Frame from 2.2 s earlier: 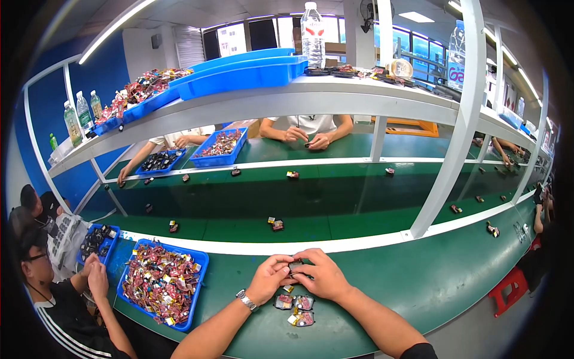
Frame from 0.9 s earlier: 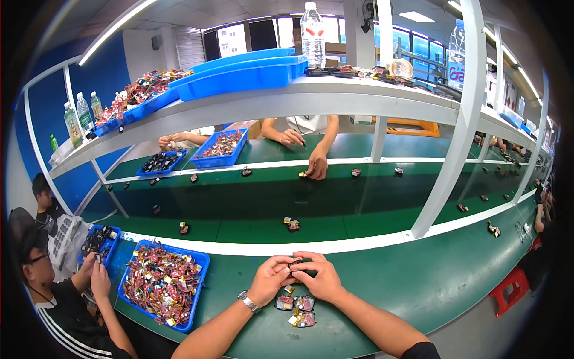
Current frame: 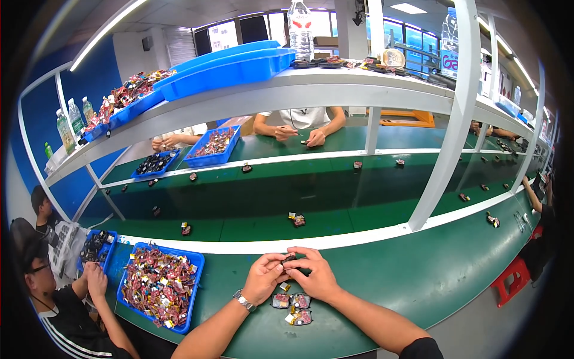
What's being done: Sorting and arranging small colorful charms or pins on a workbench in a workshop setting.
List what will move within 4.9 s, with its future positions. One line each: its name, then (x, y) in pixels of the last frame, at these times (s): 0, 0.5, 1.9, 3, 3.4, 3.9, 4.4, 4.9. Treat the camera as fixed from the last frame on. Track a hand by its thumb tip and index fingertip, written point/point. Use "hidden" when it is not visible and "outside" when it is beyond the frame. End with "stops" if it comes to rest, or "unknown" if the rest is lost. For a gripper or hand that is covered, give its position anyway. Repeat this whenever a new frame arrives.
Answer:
black casing with red circuit board and battery: (289, 261) (288, 261) (314, 282) (314, 282) (314, 282) hidden hidden hidden
black casing with red circuit board and battery: (298, 220) (298, 220) hidden (335, 215) (292, 270) (288, 267) stops
left hand: (280, 266)/(282, 258) (281, 265)/(282, 257) (285, 265)/(288, 250) (280, 261)/(284, 257) (284, 265)/(294, 259) stops
right hand: (291, 271)/(286, 266) (290, 272)/(284, 264) (308, 233)/(311, 222) (331, 221)/(341, 208) (301, 274)/(291, 251) (291, 267)/(292, 259) (298, 270)/(295, 265) (295, 271)/(293, 266)

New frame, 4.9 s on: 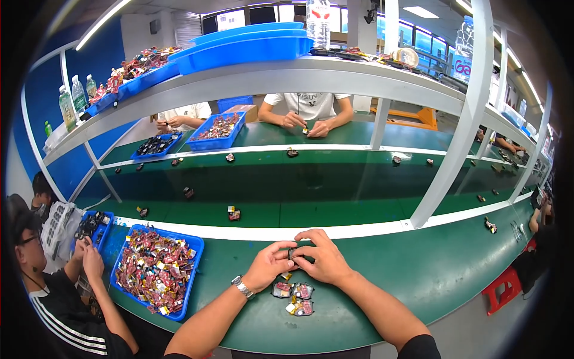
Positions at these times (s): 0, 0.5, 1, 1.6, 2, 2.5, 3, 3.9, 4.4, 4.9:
black casing with red circuit board and battery: (292, 254) (298, 253) (295, 253) (318, 246) (307, 250) (300, 249) (296, 249) stops
left hand: (291, 262)/(295, 245) (281, 258)/(282, 245) (283, 257)/(290, 247) (275, 250)/(276, 240) (281, 257)/(287, 248) (284, 255)/(290, 246) stops
right hand: (299, 260)/(297, 255) (289, 263)/(290, 259) (293, 262)/(292, 256) (286, 258)/(285, 254) (295, 263)/(293, 255) (295, 261)/(290, 254) (299, 256)/(297, 249) stops

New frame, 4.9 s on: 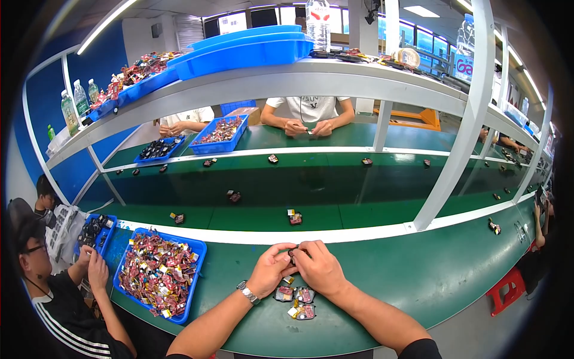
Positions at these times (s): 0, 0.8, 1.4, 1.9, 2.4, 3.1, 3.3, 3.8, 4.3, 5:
black casing with red circuit board and battery: (293, 255) (328, 221) (357, 213) stops
black casing with red circuit board and battery: (295, 218) (295, 218) (294, 234) (299, 259) (296, 261) (304, 264) (304, 262) (291, 260) (301, 255) (297, 252)
left hand: (289, 258)/(294, 246) (284, 250)/(285, 237) (275, 244)/(281, 240) (291, 257)/(298, 246) (290, 260)/(295, 250) (292, 261)/(297, 252) (294, 260)/(300, 250) (295, 267)/(301, 253) (293, 263)/(298, 252) (290, 259)/(294, 252)
right hand: (300, 260)/(297, 253) (326, 222)/(328, 211) (306, 240)/(311, 220) (298, 260)/(302, 245) (302, 263)/(299, 256) (305, 266)/(306, 263) (307, 266)/(305, 261) (302, 266)/(302, 261) (300, 266)/(300, 260) (295, 266)/(293, 258)

